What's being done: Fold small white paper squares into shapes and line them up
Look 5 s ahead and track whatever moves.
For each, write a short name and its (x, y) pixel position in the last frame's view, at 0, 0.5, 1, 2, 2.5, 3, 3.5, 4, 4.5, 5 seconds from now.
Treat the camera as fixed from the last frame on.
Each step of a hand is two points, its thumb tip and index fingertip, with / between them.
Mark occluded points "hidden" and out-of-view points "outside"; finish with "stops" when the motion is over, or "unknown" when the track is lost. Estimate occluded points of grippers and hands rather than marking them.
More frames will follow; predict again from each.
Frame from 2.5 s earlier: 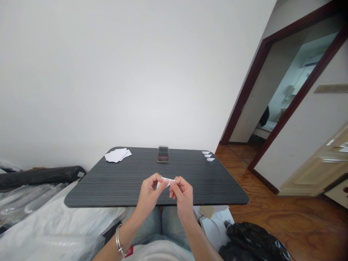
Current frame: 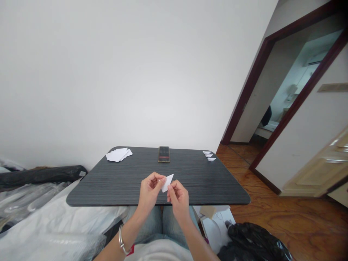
folded white paper: (167, 183) (166, 182) (169, 185) (168, 189) (172, 186) (173, 183) (171, 188) (169, 184) (167, 188) (167, 191)
left hand: (167, 179)/(165, 182) (165, 178)/(163, 180) (168, 181)/(168, 184) (167, 180)/(168, 184) (165, 181)/(167, 186) (166, 179)/(165, 191) (166, 181)/(165, 189) (166, 183)/(166, 180) (165, 185)/(170, 180) (166, 184)/(169, 184)
right hand: (169, 186)/(169, 194) (170, 184)/(168, 191) (171, 184)/(171, 190) (172, 184)/(174, 194) (171, 186)/(173, 189) (177, 188)/(172, 190) (173, 182)/(172, 187) (174, 182)/(174, 186) (172, 184)/(175, 191) (173, 182)/(173, 189)

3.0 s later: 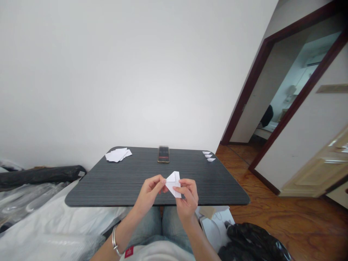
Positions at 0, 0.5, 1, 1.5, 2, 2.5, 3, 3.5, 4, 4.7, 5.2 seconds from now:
folded white paper: (173, 183) (171, 188) (170, 184) (167, 188) (167, 191) stops
left hand: (166, 179)/(165, 191) (166, 181)/(165, 189) (166, 183)/(166, 180) (165, 185)/(170, 180) (166, 184)/(169, 184) (166, 185)/(171, 185) (167, 184)/(170, 184) (170, 186)/(169, 186) (171, 186)/(169, 186) (171, 186)/(169, 186) (166, 184)/(168, 187)
right hand: (177, 188)/(173, 190) (173, 182)/(172, 187) (175, 182)/(174, 186) (173, 184)/(175, 191) (174, 182)/(173, 189) (173, 183)/(173, 190) (172, 183)/(173, 190) stops

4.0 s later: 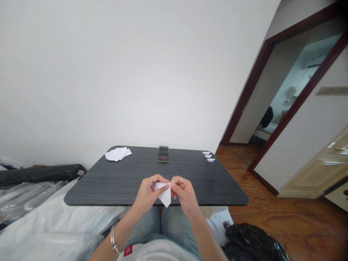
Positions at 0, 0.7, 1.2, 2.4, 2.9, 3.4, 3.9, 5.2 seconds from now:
folded white paper: (165, 194) (165, 193) (165, 193) (164, 193) (162, 192) (161, 191) (167, 190) (167, 178)
left hand: (171, 185)/(168, 185) (170, 186)/(169, 186) (166, 183)/(168, 187) (166, 187)/(164, 189) (167, 185)/(163, 185) (164, 181)/(163, 180) (164, 181)/(167, 177) (164, 184)/(166, 180)
right hand: (171, 183)/(171, 189) (171, 183)/(170, 189) (170, 183)/(170, 188) (170, 182)/(170, 187) (169, 182)/(169, 189) (168, 185)/(167, 190) (172, 180)/(172, 186) (168, 186)/(170, 177)

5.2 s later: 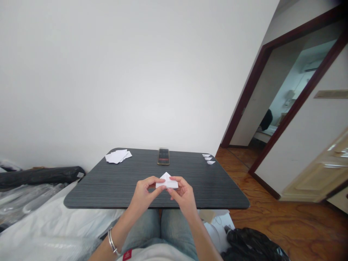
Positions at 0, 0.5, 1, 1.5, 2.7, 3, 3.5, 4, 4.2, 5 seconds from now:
folded white paper: (167, 181) (168, 182) (168, 185) (168, 189) (166, 187) (165, 186) (165, 187) (167, 186) stops
left hand: (165, 186)/(166, 183) (167, 190)/(166, 185) (165, 190)/(166, 187) (166, 193)/(170, 190) (164, 183)/(158, 187) (162, 181)/(157, 178) (166, 184)/(160, 175) (167, 186)/(165, 187) (167, 186)/(166, 193) (162, 183)/(163, 194)
right hand: (168, 189)/(170, 179) (171, 187)/(171, 184) (170, 191)/(171, 188) (169, 194)/(170, 191) (171, 185)/(174, 190) (172, 184)/(175, 187) (169, 186)/(170, 186) (170, 185)/(171, 194) (171, 185)/(169, 194) (172, 183)/(172, 192)

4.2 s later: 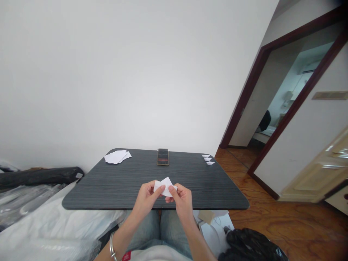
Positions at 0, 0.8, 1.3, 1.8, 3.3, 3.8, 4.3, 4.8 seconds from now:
left hand: (166, 187)/(165, 193) (162, 184)/(162, 195) (166, 188)/(164, 194) (162, 185)/(163, 193) (164, 186)/(165, 191) (163, 187)/(161, 196) (160, 183)/(157, 180) (161, 184)/(160, 181)
right hand: (170, 185)/(168, 195) (172, 184)/(172, 193) (168, 188)/(168, 193) (174, 184)/(172, 192) (172, 185)/(170, 183) (170, 186)/(169, 190) (173, 186)/(173, 195) (174, 186)/(173, 194)

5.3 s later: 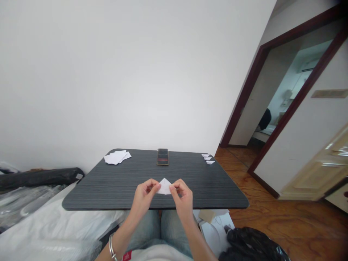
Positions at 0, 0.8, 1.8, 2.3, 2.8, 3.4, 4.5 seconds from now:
folded white paper: (164, 187) (164, 186) (164, 182) (166, 186) (158, 182) (161, 186) (165, 183)
left hand: (161, 185)/(160, 192) (158, 184)/(157, 191) (154, 181)/(158, 179) (157, 190)/(162, 186) (163, 184)/(162, 180) (157, 181)/(154, 182) (158, 186)/(160, 190)

